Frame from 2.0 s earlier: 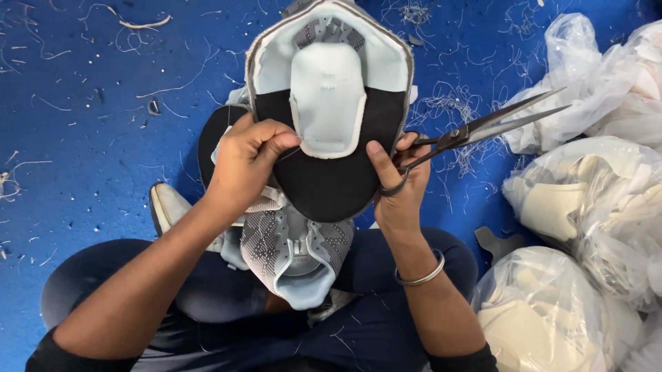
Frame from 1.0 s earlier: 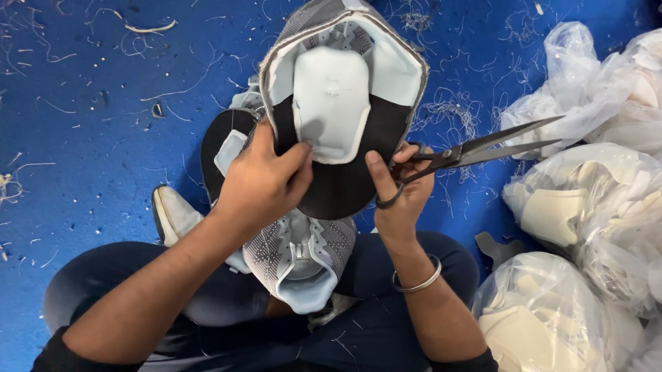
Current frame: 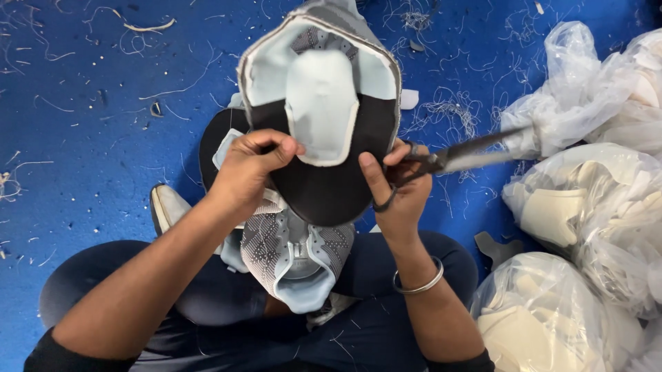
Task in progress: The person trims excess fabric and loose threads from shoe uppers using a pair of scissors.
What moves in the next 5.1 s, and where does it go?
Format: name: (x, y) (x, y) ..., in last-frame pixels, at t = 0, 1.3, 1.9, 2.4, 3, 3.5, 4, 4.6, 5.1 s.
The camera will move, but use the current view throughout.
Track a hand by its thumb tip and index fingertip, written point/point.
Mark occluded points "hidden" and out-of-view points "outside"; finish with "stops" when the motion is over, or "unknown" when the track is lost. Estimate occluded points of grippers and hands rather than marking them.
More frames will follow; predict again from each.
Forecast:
metal scissors: (437, 162) (319, 146) (319, 144) (318, 145) (398, 118) (480, 184) (414, 131) (432, 137) (425, 133)
grey knit shoe upper: (322, 116) (256, 64) (259, 59) (256, 59) (297, 76) (390, 100) (268, 92) (294, 108) (289, 86)
left hand: (291, 143)/(295, 146) (246, 106)/(249, 106) (250, 105)/(253, 104) (250, 104)/(253, 103) (275, 123)/(276, 121) (312, 167)/(309, 123) (253, 119)/(273, 109) (252, 121)/(279, 106) (231, 107)/(267, 96)
right hand: (365, 159)/(389, 161) (314, 176)/(356, 176) (323, 173)/(352, 181) (317, 174)/(355, 181) (362, 160)/(365, 148) (387, 166)/(418, 150) (357, 158)/(356, 150) (350, 163)/(373, 146) (347, 165)/(370, 150)

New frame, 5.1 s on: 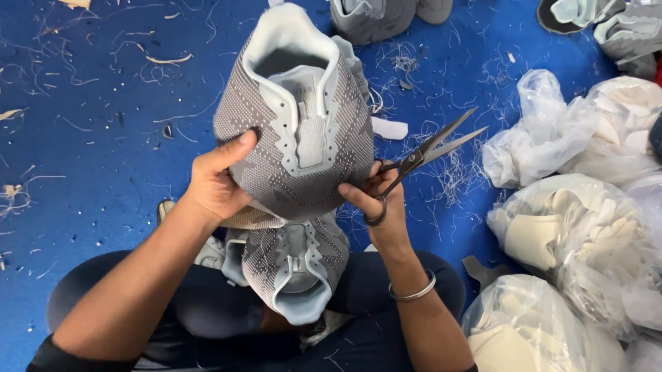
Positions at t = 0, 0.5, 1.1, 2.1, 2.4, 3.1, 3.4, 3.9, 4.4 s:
metal scissors: (414, 159) (367, 153) (394, 143) (480, 165) (417, 142) (433, 143) (378, 151) (408, 149) (370, 151)
grey knit shoe upper: (297, 119) (264, 113) (275, 122) (401, 138) (340, 198) (547, 46) stops
grey knit shoe upper: (222, 171) (222, 171) (222, 171) (222, 171) (222, 171) (294, 151) (316, 201) (346, 204) (325, 243)
left hand: (245, 136)/(275, 127) (194, 119)/(225, 104) (217, 126)/(245, 114) (332, 204)/(336, 202) (256, 142)/(231, 117) (262, 158)/(274, 135) (315, 255)/(327, 241) (274, 167)/(294, 125) (292, 193)/(308, 168)
right hand: (346, 188)/(366, 175) (347, 187)/(359, 191) (371, 178)/(369, 180) (423, 174)/(417, 156) (392, 192)/(377, 179) (403, 159)/(387, 162) (361, 177)/(346, 187) (406, 173)/(383, 172) (381, 171)/(350, 177)

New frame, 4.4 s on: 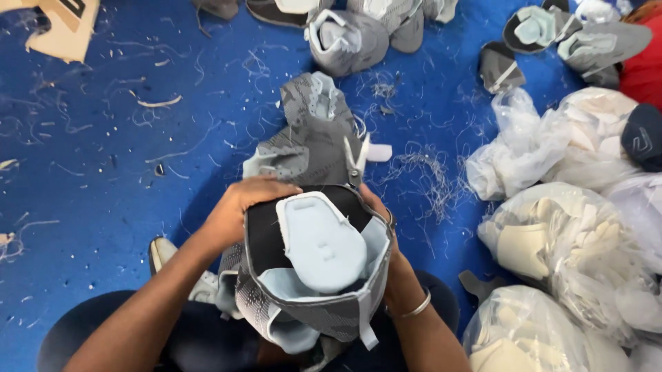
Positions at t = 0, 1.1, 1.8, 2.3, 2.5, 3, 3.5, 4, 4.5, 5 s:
metal scissors: (355, 174) (303, 216) (295, 218) (305, 211) (306, 213) (357, 180) (420, 185) (316, 194) stops
grey knit shoe upper: (316, 258) (237, 97) (273, 105) (322, 126) (338, 150) (259, 132) (302, 167) (223, 129) (228, 138) (227, 142)
left hand: (284, 217)/(298, 192) (256, 175)/(251, 170) (248, 196)/(257, 169) (244, 200)/(262, 151) (252, 209)/(278, 164) (263, 180)/(261, 163) (283, 201)/(289, 181) (221, 148)/(223, 139) (235, 153)/(235, 147) (230, 150)/(234, 146)
right hand: (366, 191)/(338, 199) (339, 219)/(302, 265) (332, 220)/(293, 264) (344, 220)/(296, 260) (343, 215)/(302, 251) (357, 209)/(328, 217) (354, 206)/(364, 189) (308, 228)/(339, 228) stops

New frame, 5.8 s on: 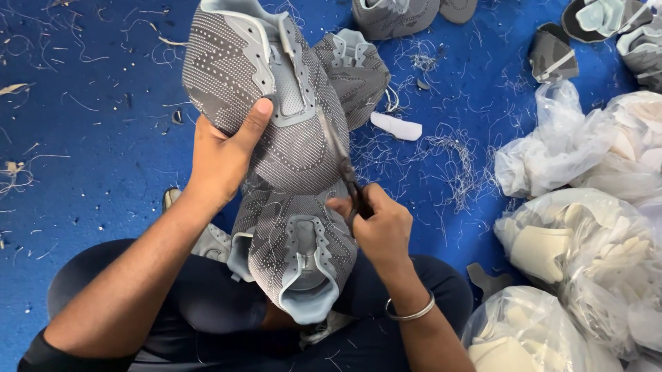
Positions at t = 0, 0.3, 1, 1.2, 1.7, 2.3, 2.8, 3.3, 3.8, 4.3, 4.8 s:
metal scissors: (346, 168) (349, 166) (452, 167) (432, 166) (390, 150) (343, 171) (342, 166) (344, 162) (363, 163) (387, 153) (427, 158)
grey knit shoe upper: (269, 95) (271, 95) (339, 151) (325, 158) (314, 168) (270, 118) (280, 124) (291, 140) (288, 136) (295, 130) (340, 175)
left hand: (266, 107)/(269, 103) (268, 112)/(271, 101) (301, 167)/(311, 136) (294, 160)/(307, 139) (283, 165)/(304, 155) (241, 110)/(245, 95) (251, 112)/(260, 101) (257, 116)/(268, 106) (252, 110)/(260, 99) (258, 113)/(269, 103) (307, 151)/(299, 129)
right hand: (327, 202)/(357, 209) (333, 199)/(361, 212) (378, 185)/(387, 160) (372, 190)/(375, 166) (351, 183)/(343, 173) (336, 195)/(358, 199) (343, 192)/(358, 194) (359, 193)/(367, 193) (357, 185)/(376, 194) (361, 193)/(362, 183) (383, 202)/(359, 173)

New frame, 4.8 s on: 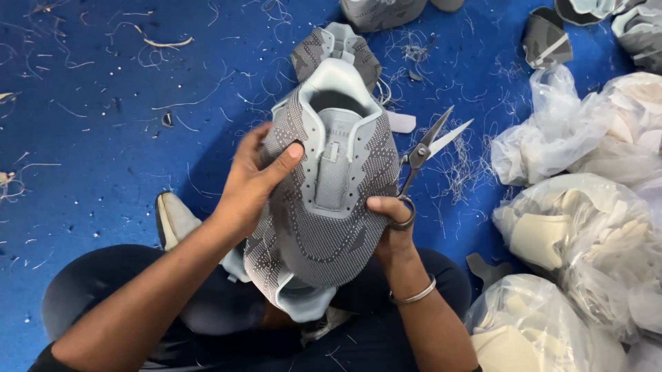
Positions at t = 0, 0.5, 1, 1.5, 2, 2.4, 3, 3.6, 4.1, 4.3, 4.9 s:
metal scissors: (418, 155) (416, 148) (405, 150) (393, 145) (326, 176) (317, 176) (357, 161) (396, 147) (437, 163) (424, 162) (317, 173)
grey knit shoe upper: (331, 176) (342, 215) (332, 198) (301, 157) (268, 131) (271, 128) (293, 111) (261, 130) (326, 124) (323, 127) (249, 83)
left hand: (295, 153)/(288, 130) (301, 180)/(296, 125) (309, 196)/(318, 179) (285, 158)/(286, 153) (252, 129)/(250, 127) (264, 135)/(260, 131) (252, 122)/(227, 87) (250, 140)/(245, 112) (232, 113)/(267, 107) (260, 139)/(293, 125) (241, 115)/(229, 90)
right hand: (375, 201)/(351, 173) (381, 201)/(347, 178) (378, 195)/(345, 180) (355, 177)/(364, 177) (342, 205)/(356, 203) (326, 201)/(350, 208) (334, 189)/(355, 190) (413, 169)/(367, 176) (359, 186)/(370, 151) (351, 184)/(363, 153) (324, 198)/(345, 203)

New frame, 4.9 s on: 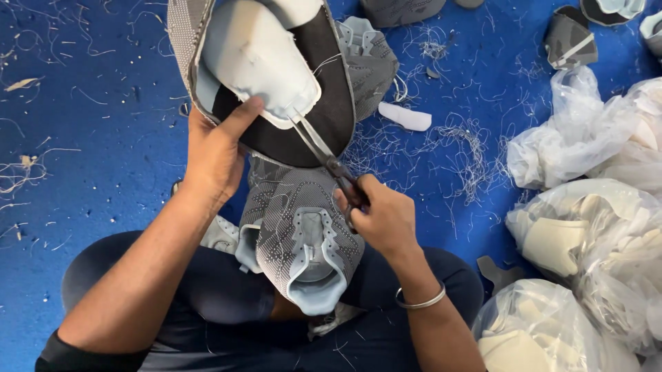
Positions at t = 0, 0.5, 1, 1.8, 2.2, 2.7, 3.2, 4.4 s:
grey knit shoe upper: (269, 70) (270, 75) (271, 76) (273, 77) (271, 87) (288, 110) (299, 116) (304, 122)
left hand: (260, 103)/(249, 76) (262, 107)/(244, 75) (264, 106)/(243, 72) (265, 109)/(241, 73) (261, 108)/(244, 74) (267, 111)/(261, 92) (280, 119)/(272, 107) (285, 125)/(276, 112)
right hand: (339, 191)/(360, 197) (338, 188)/(364, 200) (336, 186)/(367, 196) (328, 195)/(363, 206) (326, 202)/(364, 207) (332, 190)/(364, 197) (334, 188)/(364, 196) (328, 187)/(362, 194)

